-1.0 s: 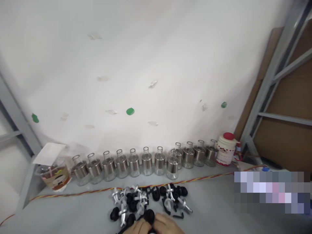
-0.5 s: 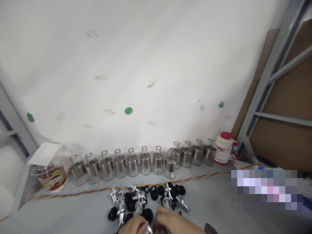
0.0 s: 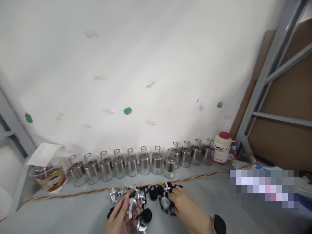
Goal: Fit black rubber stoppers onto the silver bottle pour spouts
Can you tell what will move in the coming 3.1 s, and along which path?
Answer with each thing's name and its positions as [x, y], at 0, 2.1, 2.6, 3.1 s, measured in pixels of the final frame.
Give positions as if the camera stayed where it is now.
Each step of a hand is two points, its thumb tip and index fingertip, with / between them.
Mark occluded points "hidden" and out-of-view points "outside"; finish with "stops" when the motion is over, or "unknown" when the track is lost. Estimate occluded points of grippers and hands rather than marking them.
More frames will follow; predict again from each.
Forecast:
silver pour spout with black stopper: [132, 205] [141, 217] [144, 220] [143, 217]
left hand: [134, 197]/[132, 191] [138, 209]/[140, 201] unknown

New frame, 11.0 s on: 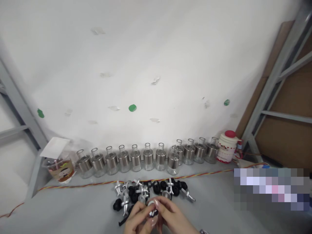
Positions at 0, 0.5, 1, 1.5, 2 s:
silver pour spout with black stopper: [153, 210] [153, 212] [151, 209] [155, 213] [166, 215]
small black L-shaped spout cap: [154, 214] [155, 216] [152, 204] hidden hidden
right hand: [156, 201]/[149, 205] [155, 204]/[149, 209] [157, 202]/[150, 195] [158, 204]/[157, 205] [170, 219]/[159, 205]

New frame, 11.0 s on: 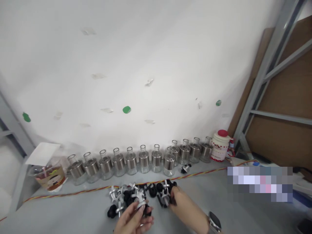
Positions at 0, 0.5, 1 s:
silver pour spout: [143, 214] [136, 209] [139, 208]
black rubber stopper: [145, 224] [138, 219] [137, 217]
right hand: [176, 204]/[170, 198] [175, 199]/[167, 198] [169, 203]/[162, 195]

